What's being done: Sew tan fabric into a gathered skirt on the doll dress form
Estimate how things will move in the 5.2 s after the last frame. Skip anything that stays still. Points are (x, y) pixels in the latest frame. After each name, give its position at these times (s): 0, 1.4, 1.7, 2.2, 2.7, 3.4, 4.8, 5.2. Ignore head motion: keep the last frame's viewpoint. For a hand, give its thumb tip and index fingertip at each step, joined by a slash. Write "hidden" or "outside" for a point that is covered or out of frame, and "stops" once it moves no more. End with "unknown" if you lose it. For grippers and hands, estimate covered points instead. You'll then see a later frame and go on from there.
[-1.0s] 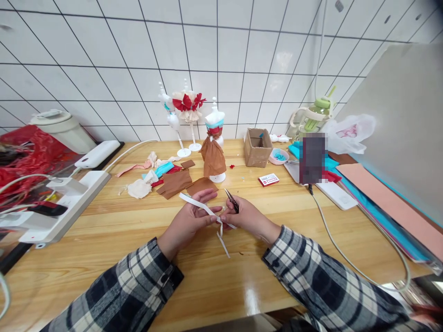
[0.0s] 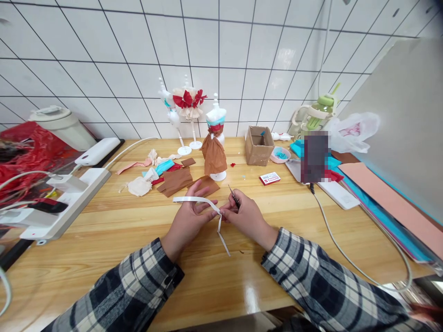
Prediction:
black thread snips: (235, 198) (216, 210) stops
long white tape strip: hidden (227, 200) (224, 196) (229, 187) (223, 192) stops
left hand: (218, 209)/(201, 181) (210, 204)/(195, 177) (212, 205)/(195, 176) (212, 206)/(195, 176) (217, 211)/(201, 179) stops
right hand: (221, 211)/(232, 207) (221, 213)/(227, 227) (220, 213)/(225, 223) (221, 212)/(225, 222) (218, 216)/(222, 222) (218, 216)/(223, 223) (217, 214)/(220, 222) (216, 215)/(217, 223)

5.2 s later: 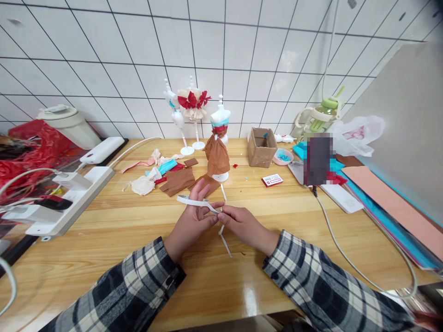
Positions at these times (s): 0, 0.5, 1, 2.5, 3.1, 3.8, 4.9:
white tape roll: (194, 202) (193, 202) (194, 202) (203, 203) (206, 205) (206, 205) (191, 201)
black thread snips: (219, 213) (219, 212) (220, 212) (231, 215) (228, 220) (223, 221) (247, 187)
long white tape strip: (224, 194) (223, 194) (224, 195) (224, 199) stops
left hand: (221, 215)/(204, 180) (220, 213)/(204, 180) (220, 213)/(202, 179) (227, 222)/(212, 183) (228, 226)/(213, 185) (228, 229)/(217, 188) (222, 216)/(199, 178)
right hand: (218, 215)/(219, 224) (219, 214)/(215, 220) (219, 213)/(214, 218) (231, 200)/(236, 213) (228, 206)/(234, 215) (226, 208)/(233, 217) (230, 200)/(227, 197)

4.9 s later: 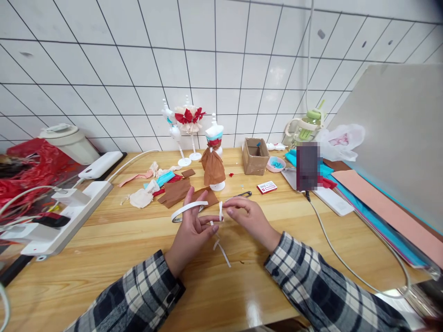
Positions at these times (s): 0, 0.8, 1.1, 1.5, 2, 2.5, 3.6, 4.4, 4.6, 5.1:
white tape roll: (190, 211) (189, 211) (189, 211) (190, 210) (189, 211) (190, 213) (188, 212) (190, 214) (195, 215) (214, 221)
long white tape strip: (221, 210) (285, 212) (287, 210) (270, 191) (283, 206) stops
long white tape strip: (221, 247) (221, 247) (221, 247) (222, 247) (223, 241) (223, 240) (280, 200) (281, 203) (283, 208) (287, 201)
left hand: (220, 224)/(197, 189) (218, 223)/(196, 190) (218, 223)/(197, 190) (220, 224)/(199, 191) (217, 222)/(197, 189) (219, 224)/(200, 190) (215, 219)/(196, 190) (217, 225)/(202, 194) (214, 221)/(215, 208) (227, 238)/(229, 241)
right hand: (227, 208)/(224, 206) (267, 188)/(271, 192) (266, 189)/(269, 192) (264, 189)/(273, 197) (240, 194)/(239, 197) (221, 214)/(221, 207) (274, 183)/(276, 187) (269, 186)/(277, 194) (272, 183)/(281, 185) (219, 215)/(212, 219)

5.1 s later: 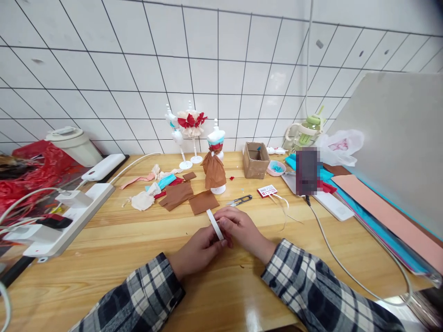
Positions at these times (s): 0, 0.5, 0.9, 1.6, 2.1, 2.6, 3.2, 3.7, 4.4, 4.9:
white tape roll: (215, 225) (222, 221) (257, 181) (233, 181) stops
tan fabric rectangle: (204, 202) (204, 202) (204, 202) (206, 202) (203, 203) (205, 208) (201, 212) (202, 211) (198, 212) (198, 212)
long white tape strip: (287, 206) (287, 206) (287, 206) (287, 206) (287, 206) (287, 206) (287, 206) (281, 199) (283, 206) (278, 205)
left hand: (228, 242)/(229, 245) (223, 243)/(230, 238) (222, 240)/(229, 236) (204, 212)/(205, 205) (192, 199)/(191, 197) (200, 207)/(195, 207) (194, 200)/(194, 191) (195, 202)/(198, 199) (237, 228)/(244, 227) (278, 216)/(274, 208)
right hand: (220, 219)/(213, 223) (230, 229)/(228, 229) (259, 193)/(257, 194) (256, 194)/(251, 191) (240, 202)/(235, 200) (230, 210)/(227, 197) (282, 186)/(283, 195) (276, 206)/(281, 210) (287, 216)/(278, 214) (278, 209)/(276, 212)

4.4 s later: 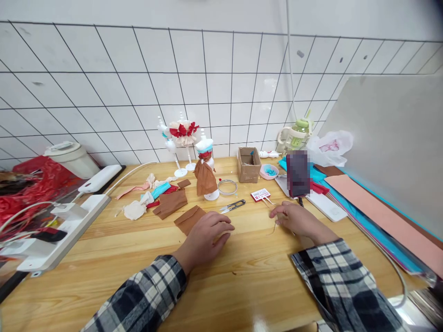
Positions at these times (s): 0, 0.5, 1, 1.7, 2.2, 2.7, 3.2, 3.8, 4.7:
long white tape strip: (274, 210) (267, 209) (263, 211) hidden hidden hidden hidden hidden hidden
short white tape piece: hidden hidden hidden (250, 216) (255, 210) (248, 206) (216, 232) (217, 230) (216, 223)
left hand: (229, 234)/(236, 233) (270, 220)/(266, 213) (259, 213)/(260, 215) (259, 217)/(257, 221) (255, 210)/(257, 210) (252, 216)/(252, 202) (219, 247)/(221, 222) (220, 247)/(221, 222) (215, 247)/(218, 214)
right hand: (281, 220)/(272, 218) (271, 213)/(270, 216) (265, 211)/(260, 204) (261, 216)/(258, 219) (267, 211)/(266, 213) (267, 210)/(259, 195) (271, 200)/(266, 199) (268, 207)/(262, 206) (252, 215)/(247, 207)

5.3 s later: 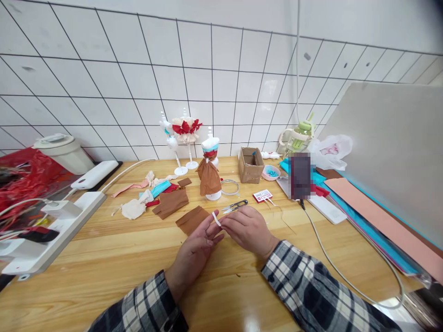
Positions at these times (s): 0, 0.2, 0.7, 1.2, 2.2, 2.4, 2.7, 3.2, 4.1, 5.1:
short white tape piece: (217, 219) (225, 222) (226, 219) (218, 227) (217, 229) (217, 226) (216, 227) (217, 231) (226, 220) (235, 206)
left hand: (214, 244)/(220, 212) (222, 239)/(223, 222) (220, 232)/(217, 243) (220, 233)/(224, 236) (218, 235)/(219, 242) (216, 234)/(220, 240) (217, 233)/(222, 241) (218, 236)/(221, 242) (218, 237)/(221, 240) (213, 238)/(214, 241)
right hand: (226, 229)/(221, 227) (231, 220)/(231, 224) (236, 210)/(237, 214) (221, 228)/(221, 231) (220, 232)/(217, 233) (220, 234)/(215, 234) (220, 233)/(216, 232) (222, 233)/(219, 233) (232, 213)/(234, 216) (238, 206)/(241, 208)

